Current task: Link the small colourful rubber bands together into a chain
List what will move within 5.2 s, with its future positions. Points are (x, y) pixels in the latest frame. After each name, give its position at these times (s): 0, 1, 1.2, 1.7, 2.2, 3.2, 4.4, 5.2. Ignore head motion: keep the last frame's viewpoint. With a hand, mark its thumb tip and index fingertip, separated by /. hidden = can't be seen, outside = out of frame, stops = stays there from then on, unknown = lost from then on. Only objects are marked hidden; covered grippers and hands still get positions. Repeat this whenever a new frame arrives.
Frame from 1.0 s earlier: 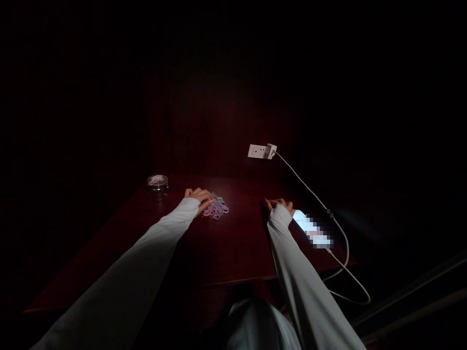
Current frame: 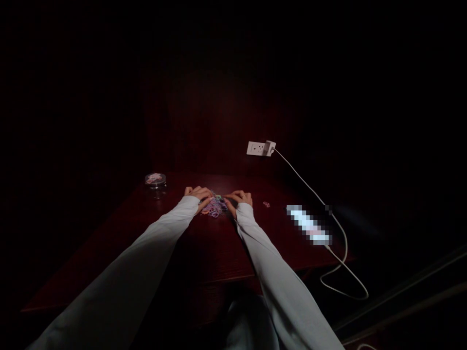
right hand: (226, 199)/(224, 198) (216, 203)/(216, 204) stops

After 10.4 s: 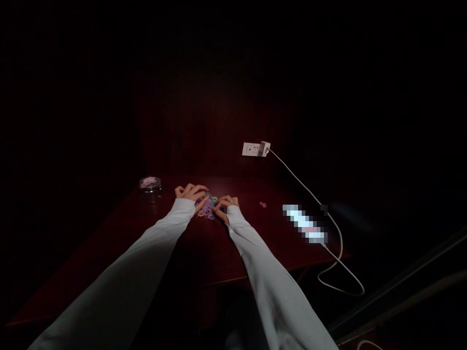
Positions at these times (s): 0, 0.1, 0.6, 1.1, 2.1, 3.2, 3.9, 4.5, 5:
left hand: (205, 196)/(206, 200) (207, 197)/(207, 201) (210, 203)/(208, 206) stops

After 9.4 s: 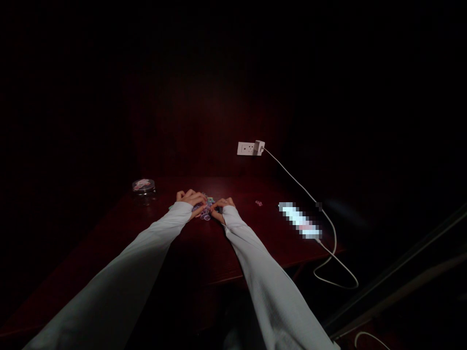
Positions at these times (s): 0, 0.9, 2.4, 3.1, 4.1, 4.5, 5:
left hand: (206, 205)/(204, 208) (207, 206)/(205, 208) (206, 206)/(206, 207) (203, 207)/(203, 208) (201, 205)/(201, 205) (199, 199)/(198, 200) (203, 203)/(202, 204)

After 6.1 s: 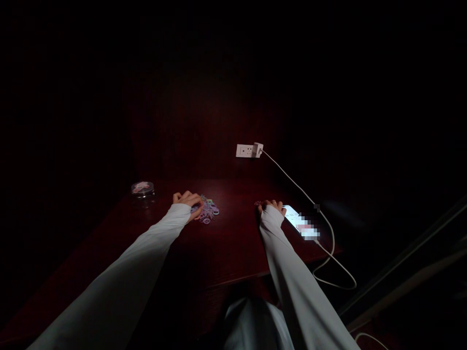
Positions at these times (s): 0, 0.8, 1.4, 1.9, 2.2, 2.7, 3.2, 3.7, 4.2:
left hand: (200, 206)/(201, 208) (194, 200)/(196, 200) (190, 200)/(196, 199) (198, 208)/(200, 206) (198, 208)/(199, 207) (198, 207)/(199, 208) (198, 204)/(200, 205) (198, 200)/(199, 203) (197, 208)/(201, 205)
right hand: (260, 204)/(261, 205) (260, 203)/(264, 197) (216, 206)/(214, 202) (212, 208)/(205, 206) stops

